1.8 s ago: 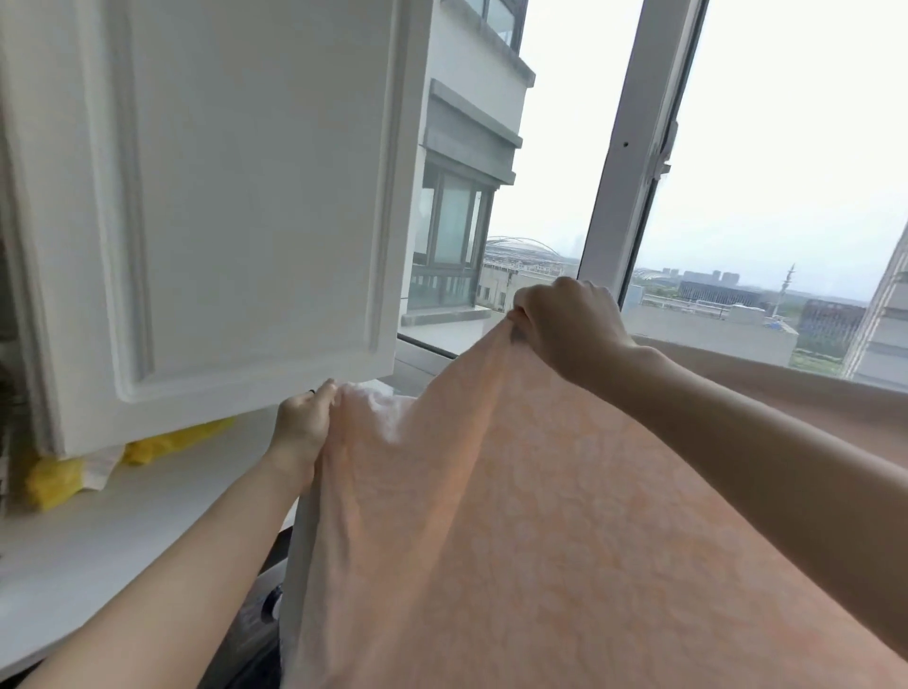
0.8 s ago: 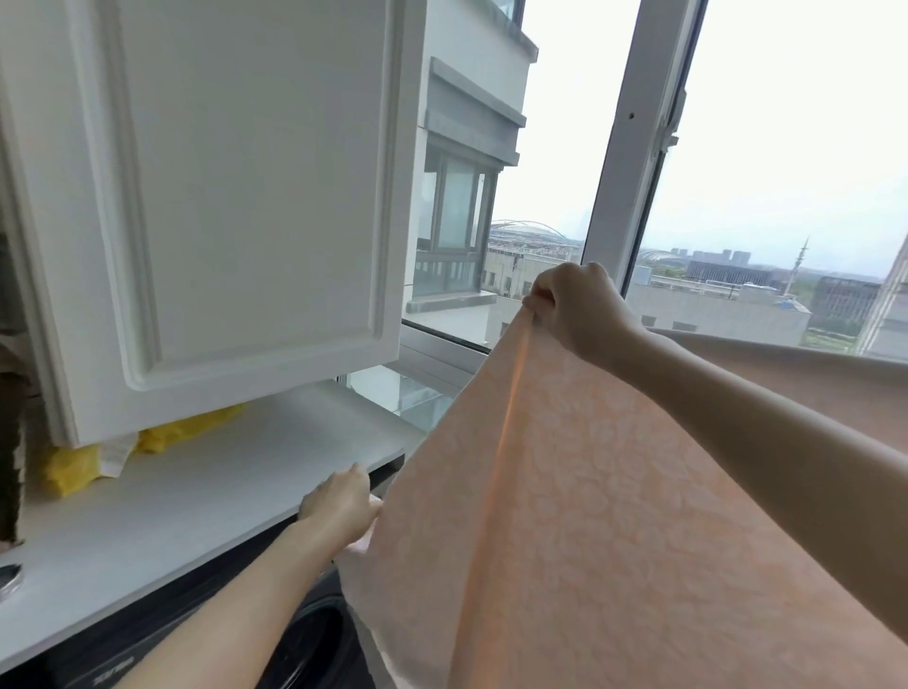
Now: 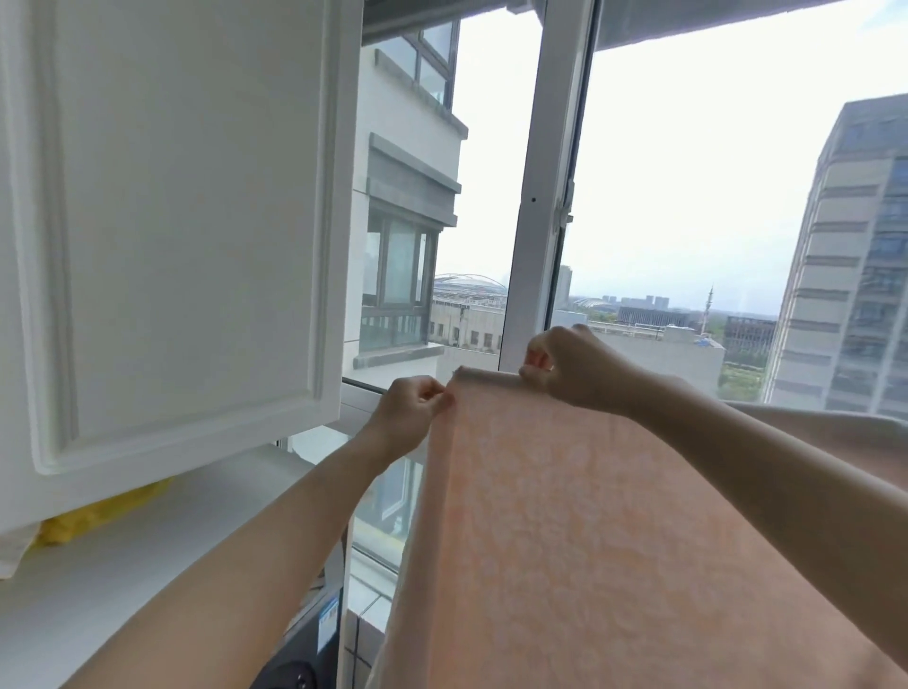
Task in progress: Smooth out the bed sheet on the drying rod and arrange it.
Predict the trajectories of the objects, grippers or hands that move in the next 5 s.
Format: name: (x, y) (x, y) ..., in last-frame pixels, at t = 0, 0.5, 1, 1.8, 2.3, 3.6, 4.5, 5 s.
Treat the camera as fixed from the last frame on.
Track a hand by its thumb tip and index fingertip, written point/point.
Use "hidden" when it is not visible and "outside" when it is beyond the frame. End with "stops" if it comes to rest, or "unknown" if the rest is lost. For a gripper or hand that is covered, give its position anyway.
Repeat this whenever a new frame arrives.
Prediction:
peach patterned bed sheet: (603, 554) (610, 546) (664, 577) (728, 600) (793, 607) (859, 610) (887, 611) outside
left hand: (449, 392)/(454, 402) (459, 344)/(466, 347) (546, 378)/(546, 384) (579, 413)/(555, 388) (715, 447)/(670, 396) (762, 461)/(708, 405) (830, 466)/(782, 410) (817, 462)/(769, 411)
right hand: (524, 368)/(529, 374) (574, 345)/(583, 359) (596, 357)/(600, 372) (695, 373)/(703, 382) (734, 386)/(744, 396) (864, 406)/(850, 399) (904, 418)/(900, 413) outside

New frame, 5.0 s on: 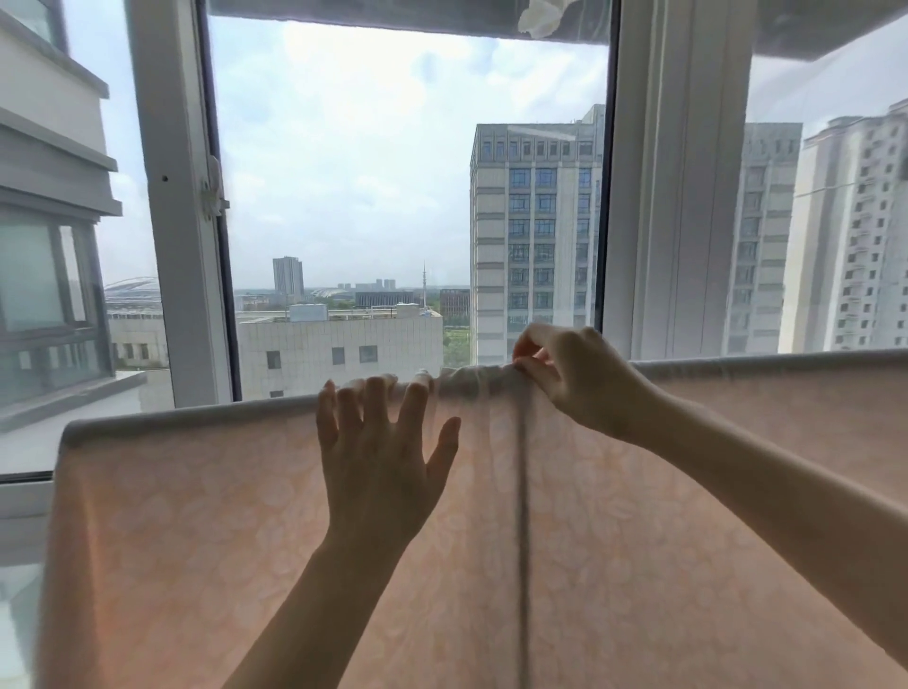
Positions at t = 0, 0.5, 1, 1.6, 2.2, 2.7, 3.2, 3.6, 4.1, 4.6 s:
peach patterned bed sheet: (511, 533) (582, 522) (590, 519) (606, 517) (655, 524) (673, 518) (687, 513) (722, 513) (719, 522) (750, 521)
left hand: (444, 417)/(409, 382) (525, 415)/(477, 378) (533, 407)/(505, 367) (533, 400)/(505, 365) (640, 390)/(606, 369) (636, 392)/(602, 366) (636, 395)/(600, 362) (687, 403)/(643, 364) (678, 407)/(642, 360) (733, 412)/(688, 362)
right hand: (514, 365)/(511, 362) (584, 355)/(580, 356) (603, 357)/(588, 349) (672, 349)/(660, 344) (671, 353)/(658, 348) (691, 348)/(732, 372) (685, 333)/(716, 354) (731, 351)/(728, 352) (753, 354)/(752, 350) (771, 365)/(763, 363)

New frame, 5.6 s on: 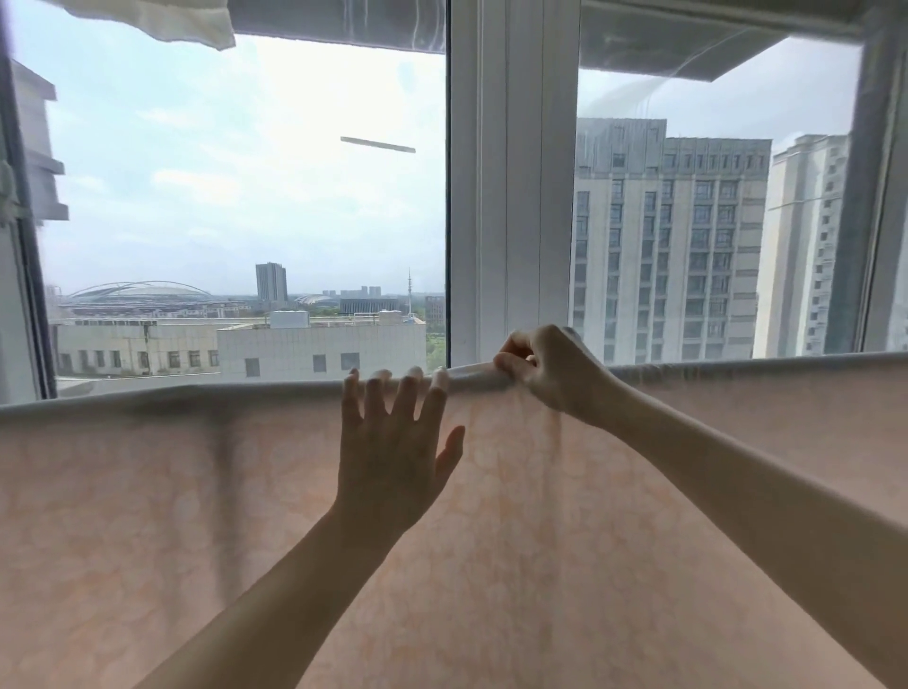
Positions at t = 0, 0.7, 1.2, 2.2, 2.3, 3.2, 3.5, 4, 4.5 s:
peach patterned bed sheet: (468, 533) (513, 518) (519, 519) (565, 504) (565, 502) (570, 512) (591, 515) (592, 513) (601, 505)
left hand: (454, 422)/(426, 376) (485, 415)/(454, 370) (507, 415)/(475, 371) (531, 403)/(491, 375) (529, 402)/(490, 375) (554, 405)/(517, 377) (597, 407)/(564, 370) stops
right hand: (496, 361)/(495, 360) (534, 366)/(526, 360) (559, 363)/(555, 361) (599, 365)/(596, 361) (595, 371)/(590, 365) (620, 359)/(615, 358) (616, 360)/(611, 361) (605, 358)/(624, 376) (641, 346)/(642, 363)

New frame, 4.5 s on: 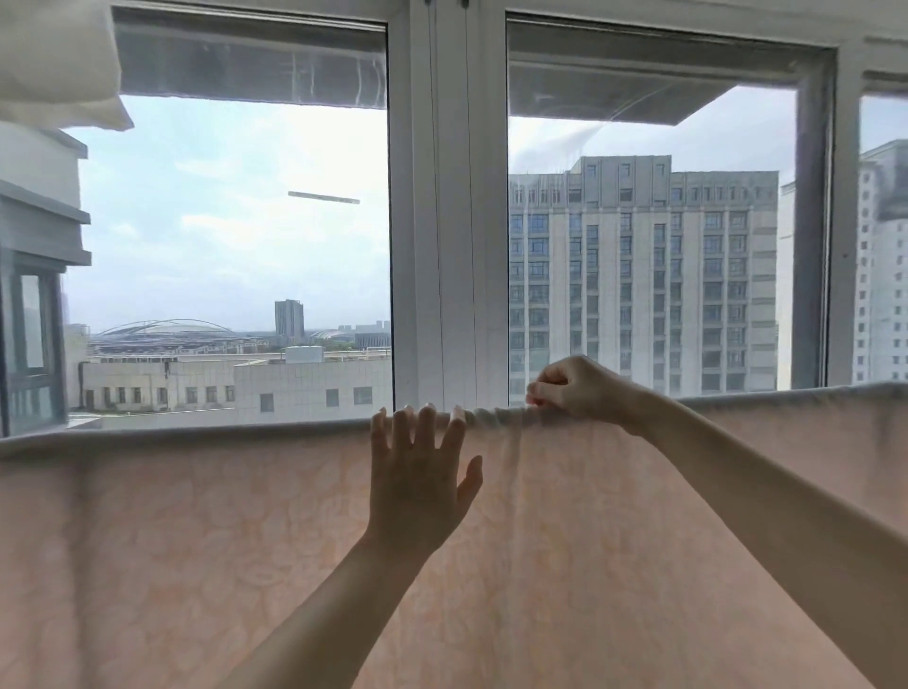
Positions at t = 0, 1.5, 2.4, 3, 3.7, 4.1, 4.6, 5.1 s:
peach patterned bed sheet: (475, 554) (532, 549) (620, 538) (600, 544) (619, 547) (637, 545) (643, 545) (696, 541)
left hand: (472, 455)/(447, 416) (517, 451)/(486, 411) (576, 437)/(533, 410) (571, 443)/(532, 412) (605, 445)/(565, 410) (631, 445)/(595, 409) (622, 442)/(587, 411) (678, 443)/(641, 401)
right hand: (526, 389)/(529, 406) (544, 412)/(542, 406) (590, 413)/(584, 406) (590, 396)/(615, 420) (643, 379)/(646, 398) (660, 379)/(651, 392) (686, 396)/(684, 395) (729, 401)/(731, 401)

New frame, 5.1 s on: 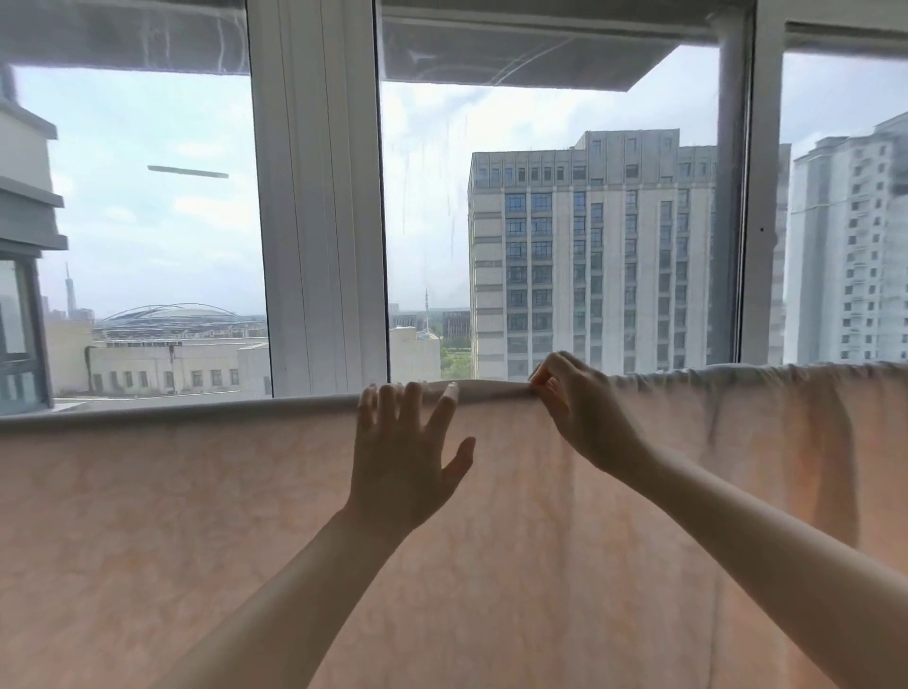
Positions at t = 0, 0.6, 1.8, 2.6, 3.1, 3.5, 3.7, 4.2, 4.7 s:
peach patterned bed sheet: (468, 540) (503, 537) (543, 528) (572, 529) (569, 533) (577, 528) (603, 515) (631, 518) (633, 519)
left hand: (465, 434)/(439, 389) (483, 424)/(456, 389) (523, 412)/(499, 388) (589, 425)/(555, 381) (584, 418)/(551, 377) (582, 416)/(551, 379) (605, 416)/(571, 378) (646, 419)/(611, 380) (650, 418)/(618, 376)
right hand: (533, 388)/(535, 388) (509, 376)/(521, 394) (563, 379)/(561, 377) (593, 372)/(593, 372) (626, 375)/(619, 369) (664, 352)/(662, 360) (665, 362)/(661, 366) (651, 355)/(664, 377) (661, 349)/(688, 369)

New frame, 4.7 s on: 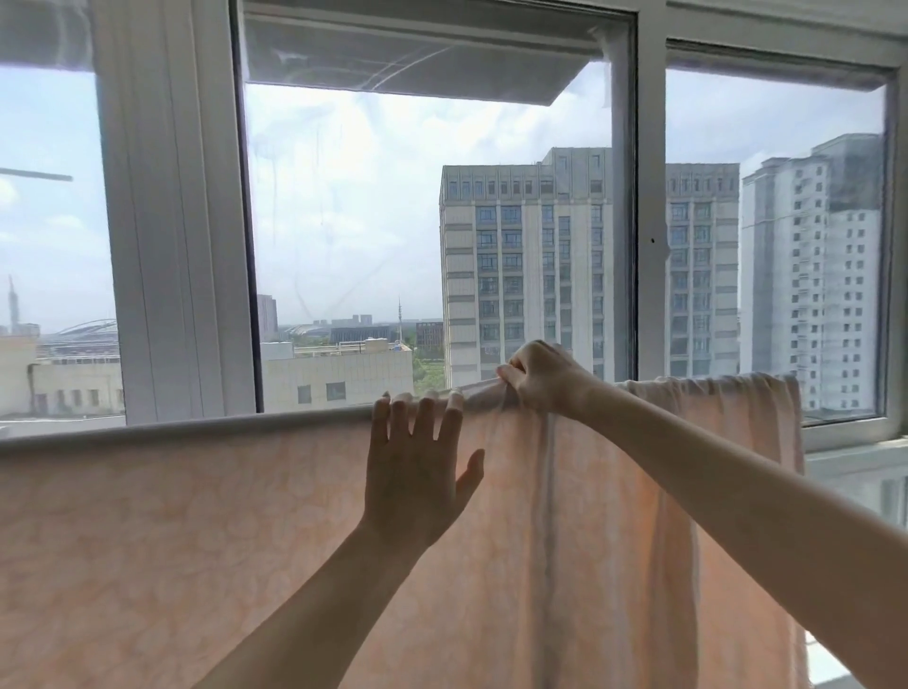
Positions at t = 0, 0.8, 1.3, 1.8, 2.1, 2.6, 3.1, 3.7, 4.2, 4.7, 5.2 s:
peach patterned bed sheet: (447, 561) (488, 551) (500, 557) (490, 551) (502, 547) (560, 568) (558, 554) (568, 540) (590, 527) (602, 517) (652, 517)
left hand: (474, 445)/(446, 399) (507, 429)/(473, 401) (509, 424)/(464, 403) (496, 424)/(456, 403) (512, 424)/(477, 398) (592, 418)/(570, 382) (585, 420)/(559, 383) (597, 419)/(567, 383) (606, 418)/(575, 386) (686, 416)/(652, 390) (675, 415)/(643, 388)
right hand: (499, 367)/(519, 390) (537, 380)/(531, 377) (605, 377)/(596, 378) (585, 386)/(576, 381) (607, 370)/(603, 376) (613, 375)/(611, 381) (639, 377)/(635, 379) (676, 368)/(664, 363) (696, 365)/(695, 373) (705, 368)/(697, 367) (675, 366)/(707, 383)

